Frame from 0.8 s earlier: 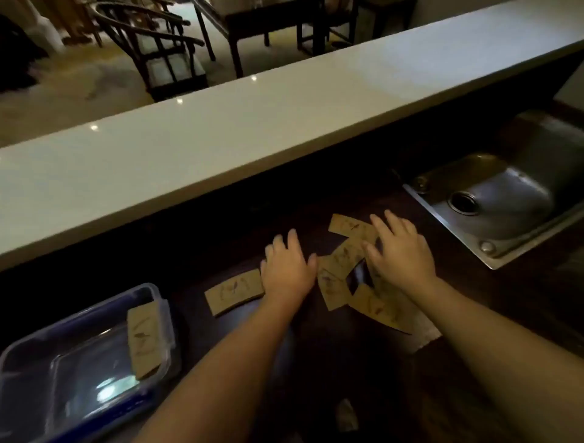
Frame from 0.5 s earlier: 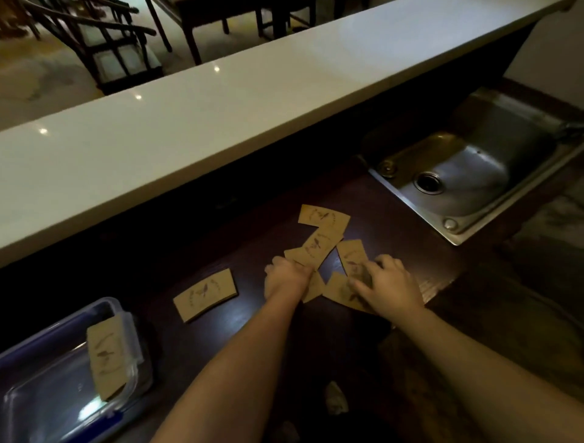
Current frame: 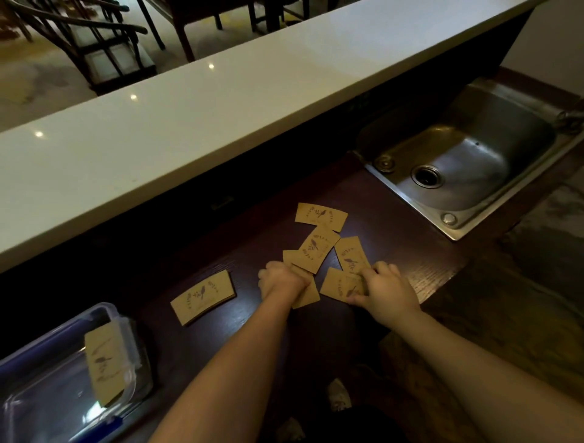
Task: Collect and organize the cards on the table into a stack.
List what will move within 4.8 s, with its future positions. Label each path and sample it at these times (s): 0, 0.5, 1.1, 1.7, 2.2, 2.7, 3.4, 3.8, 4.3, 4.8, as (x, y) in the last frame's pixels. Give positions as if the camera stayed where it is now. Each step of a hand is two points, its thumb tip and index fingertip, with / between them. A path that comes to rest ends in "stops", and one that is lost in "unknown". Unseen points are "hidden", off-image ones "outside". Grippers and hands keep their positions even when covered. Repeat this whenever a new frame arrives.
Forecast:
brown printed card: (302, 278) (272, 299) (271, 301) (277, 300) (281, 301) (263, 312) (283, 295) (273, 295) (265, 289) (249, 338)
brown printed card: (345, 287) (318, 295) hidden hidden hidden hidden hidden hidden hidden hidden
brown printed card: (352, 256) (352, 256) (349, 251) (341, 263) hidden hidden hidden hidden hidden hidden
brown printed card: (321, 216) (321, 216) (321, 216) (321, 216) (321, 216) (321, 216) (321, 216) (323, 212) (297, 249) (257, 314)
left hand: (310, 279)/(276, 271) (270, 299)/(279, 286) (270, 296)/(275, 286) (271, 295)/(276, 285) (278, 291)/(282, 285) (260, 302)/(265, 297) (283, 286)/(286, 281) (273, 288)/(278, 283) (244, 269)/(270, 271) (265, 332)/(264, 305)
right hand: (345, 295)/(360, 274) (331, 290)/(327, 293) (325, 261)/(340, 265) (347, 261)/(347, 265) (303, 267)/(308, 271) (308, 262)/(334, 242) (285, 256)/(289, 247) (330, 227)/(348, 220) (297, 221)/(280, 207) (247, 296)/(231, 278)

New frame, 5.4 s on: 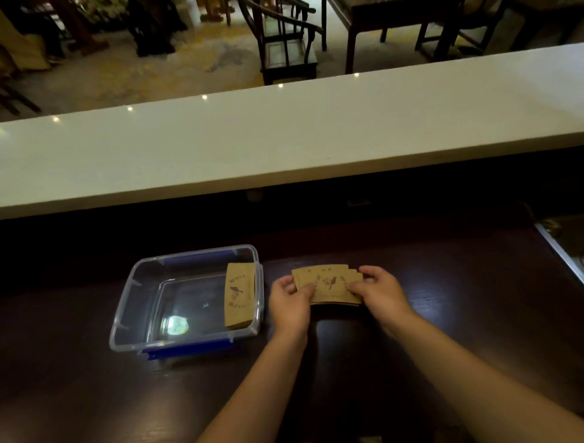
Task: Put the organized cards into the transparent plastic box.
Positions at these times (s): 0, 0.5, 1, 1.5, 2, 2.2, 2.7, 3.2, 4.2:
brown printed card stack: (321, 278) (319, 277) (323, 284) (339, 293) (340, 300) (342, 300) (345, 303) (277, 296) (209, 300)
left hand: (312, 283)/(296, 276) (300, 273)/(289, 271) (317, 280)/(298, 269) (326, 307)/(316, 277) (328, 313)/(320, 288) (327, 314)/(320, 290) (345, 333)/(340, 315) (275, 303)/(282, 294) (207, 300)/(208, 297)
right hand: (347, 286)/(357, 268) (335, 273)/(348, 260) (332, 290)/(338, 272) (354, 306)/(354, 273) (358, 312)/(357, 280) (357, 311)/(355, 284) (353, 291)/(345, 254) (283, 273)/(279, 237) (255, 288)/(254, 273)

